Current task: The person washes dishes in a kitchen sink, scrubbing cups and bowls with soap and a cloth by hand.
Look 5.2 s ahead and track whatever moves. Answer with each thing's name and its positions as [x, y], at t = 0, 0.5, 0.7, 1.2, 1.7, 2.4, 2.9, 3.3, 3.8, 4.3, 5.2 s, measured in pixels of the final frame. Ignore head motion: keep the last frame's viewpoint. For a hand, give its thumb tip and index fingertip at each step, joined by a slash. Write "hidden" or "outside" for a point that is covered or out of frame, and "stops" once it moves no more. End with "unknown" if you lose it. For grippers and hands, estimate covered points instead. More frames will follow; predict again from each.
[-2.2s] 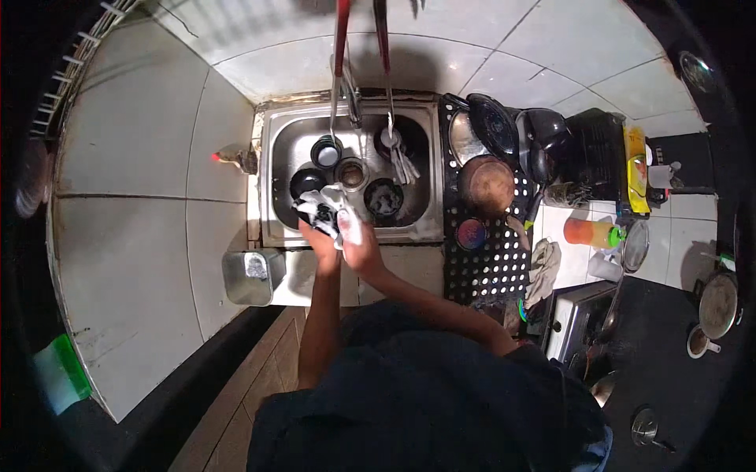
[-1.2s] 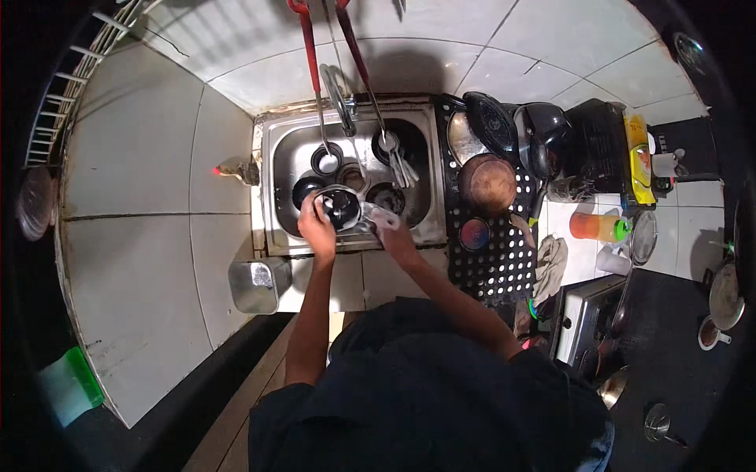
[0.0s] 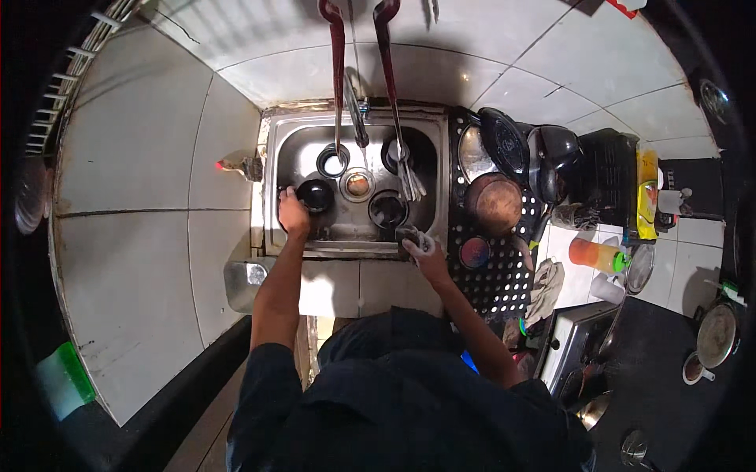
small black bowl: [314, 196] [322, 183] [359, 178] [350, 180] [362, 170] [357, 177] [330, 193] [336, 208] [334, 221] [330, 218] [310, 221]
soapy scouring sponge: [409, 238] [412, 244] [411, 251] [371, 237] [266, 280] [246, 282] [362, 252] [368, 214] [356, 198] [328, 191] [331, 211]
left hand: [299, 201]/[292, 190] [305, 184]/[299, 183] [342, 182]/[335, 179] [363, 191]/[366, 186] [374, 184]/[367, 177] [360, 186]/[352, 180] [324, 206]/[322, 180] [322, 218]/[326, 192] [324, 216]/[325, 202] [336, 218]/[342, 212] [327, 213]/[335, 203]
right hand: [406, 242]/[409, 242] [411, 243]/[414, 246] [404, 249]/[408, 249] [358, 243]/[363, 226] [271, 298]/[269, 295] [253, 302]/[243, 289] [350, 257]/[357, 249] [358, 220]/[362, 202] [347, 197]/[345, 192] [320, 195]/[314, 186] [322, 216]/[325, 194]

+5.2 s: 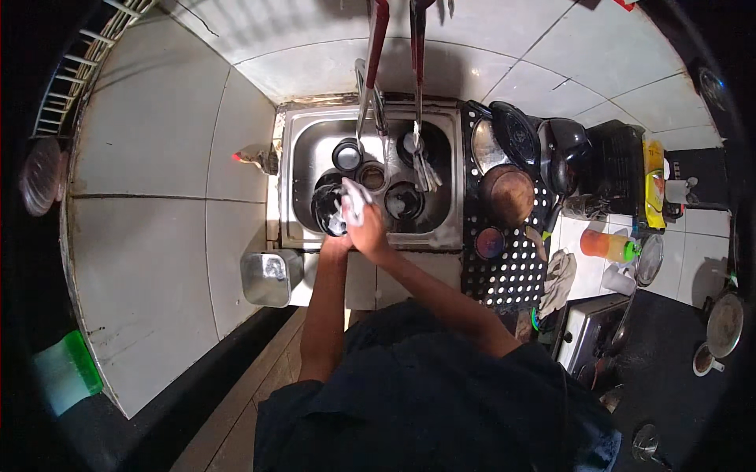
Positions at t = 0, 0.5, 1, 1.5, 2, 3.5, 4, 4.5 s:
small black bowl: [332, 209] [334, 205] [348, 207] [343, 204] [351, 194] [358, 219] [352, 215] [369, 228]
soapy scouring sponge: [353, 199] [347, 184] [355, 206] [361, 197] [355, 211] [377, 218] [356, 234] [370, 213]
left hand: [347, 203]/[355, 194] [339, 200]/[355, 192] [332, 189]/[331, 182] [323, 193]/[344, 183] [339, 198]/[353, 191] [368, 225]/[360, 204] [342, 211]/[357, 205] [380, 242]/[367, 210]
right hand: [344, 205]/[347, 183] [351, 201]/[342, 169] [345, 215]/[344, 187] [359, 219]/[347, 194] [358, 219]/[356, 204] [376, 197]/[365, 202] [354, 242]/[353, 231] [368, 227]/[360, 216]

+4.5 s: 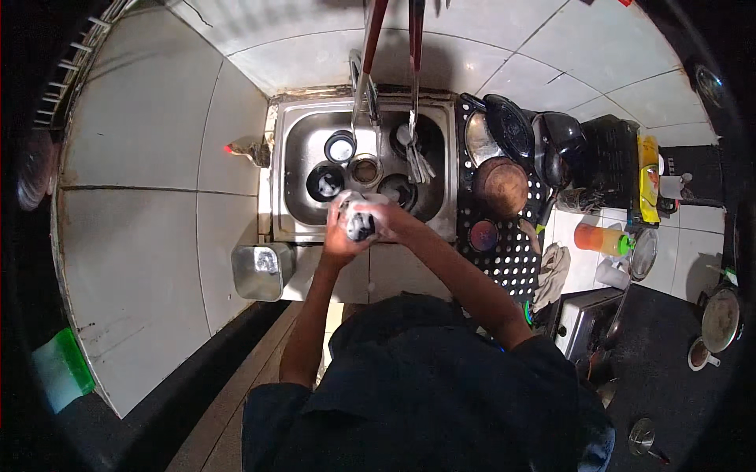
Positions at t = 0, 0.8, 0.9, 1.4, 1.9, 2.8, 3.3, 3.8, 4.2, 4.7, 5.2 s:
small black bowl: [359, 219] [375, 212] [377, 204] [400, 189] stops
small black bowl: [325, 182] [325, 182] [325, 182] [325, 182] [325, 182] [325, 185] [364, 169] [365, 170] [362, 166] [333, 193] [342, 195]
soapy scouring sponge: [360, 205] [394, 225] [408, 231] [417, 244] [420, 241] [421, 239] [421, 242] [423, 245] [422, 247] [408, 243] [386, 222]
left hand: [371, 235]/[357, 202] [361, 208]/[363, 201] [360, 198]/[354, 194] [377, 189]/[369, 187] [382, 196]/[384, 197] [315, 197]/[303, 193] [356, 180]/[346, 172] [370, 177]/[377, 175] [367, 177]/[375, 178] [330, 202]/[316, 190] [329, 202]/[332, 195]
right hand: [359, 219]/[350, 208] [392, 243]/[384, 228] [402, 241]/[400, 227] [411, 248]/[411, 235] [413, 244]/[414, 231] [417, 244]/[421, 233] [413, 248]/[418, 234] [416, 248]/[417, 235] [415, 250]/[415, 236] [405, 253]/[401, 242] [378, 230]/[383, 219]

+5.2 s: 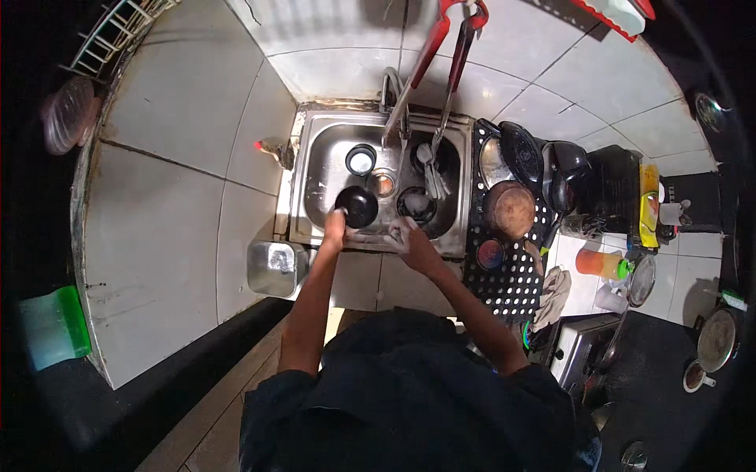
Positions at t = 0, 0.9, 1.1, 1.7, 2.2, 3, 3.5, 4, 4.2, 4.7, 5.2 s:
small black bowl: [356, 206] [376, 208] [372, 207] [357, 209] [366, 215] [355, 212] [353, 200] [354, 216] [345, 217] [360, 210] [352, 199]
soapy scouring sponge: [398, 234] [375, 200] [368, 216] [355, 217] [369, 225] [372, 185] [374, 213] [373, 187] [375, 198] [368, 173] [373, 186]
left hand: [343, 212]/[345, 206] [357, 197]/[380, 192] [352, 195]/[370, 191] [336, 196]/[356, 192] [354, 208]/[360, 199] [341, 208]/[347, 197] [325, 189]/[341, 190] [331, 204]/[346, 201] [323, 213]/[338, 197] [344, 182]/[353, 184] [336, 199]/[350, 182]
right hand: [390, 241]/[396, 231] [373, 208]/[372, 187] [366, 221]/[363, 212] [358, 229]/[353, 221] [368, 190]/[356, 200] [360, 185]/[363, 181] [371, 221]/[368, 208] [363, 186]/[367, 182] [365, 193]/[368, 192] [357, 174]/[363, 168] [361, 197]/[361, 174]

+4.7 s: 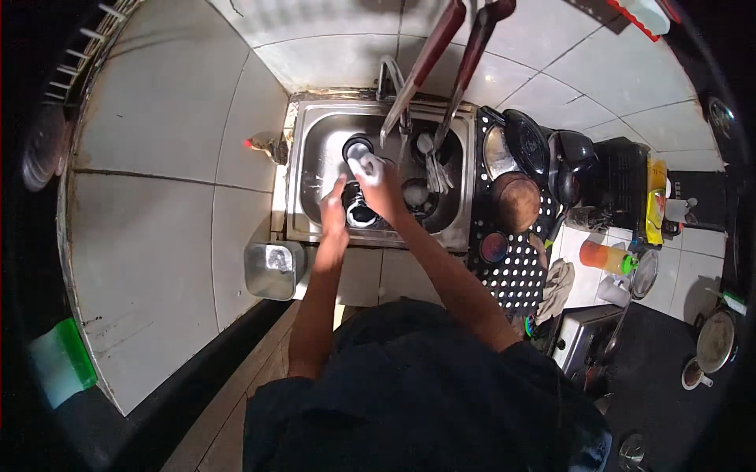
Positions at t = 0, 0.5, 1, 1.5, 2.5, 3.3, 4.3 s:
small black bowl: [359, 205] [350, 193] [352, 213] [361, 207] [410, 195] [422, 204] [328, 190]
soapy scouring sponge: [366, 168] [372, 181] [374, 175] [368, 218] [456, 216] [446, 242] hidden
left hand: [342, 178]/[351, 179] [334, 195]/[347, 177] [329, 185]/[341, 188] [349, 187]/[371, 193] [393, 195]/[379, 183] [413, 193]/[417, 189] [313, 198]/[304, 185]
right hand: [355, 171]/[360, 163] [360, 194]/[359, 171] [362, 172]/[358, 176] [363, 232]/[366, 215] [450, 217]/[453, 208] [437, 205]/[447, 196] [337, 205]/[338, 207]

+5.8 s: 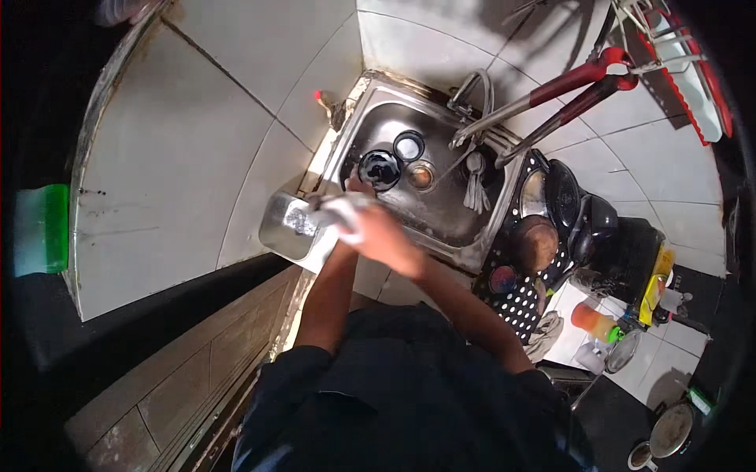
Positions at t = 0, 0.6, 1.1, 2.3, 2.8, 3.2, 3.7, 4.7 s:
small black bowl: [379, 170] [376, 173] [380, 167] [437, 180] [421, 180] [413, 176] [428, 185] [430, 179]
soapy scouring sponge: [325, 216] [296, 227] stops
left hand: [366, 183]/[354, 170] [361, 170]/[356, 168] [366, 158]/[362, 152] [424, 177]/[418, 178] [407, 181]/[407, 166] [406, 192]/[399, 190] [420, 194]/[423, 193] [422, 190]/[427, 193]
right hand: [333, 226]/[329, 203] [350, 205]/[352, 194] [407, 199]/[406, 197] [449, 188]/[455, 187] [437, 180]/[443, 173] [436, 168]/[441, 162] [449, 191]/[452, 191] [452, 167]/[441, 169]

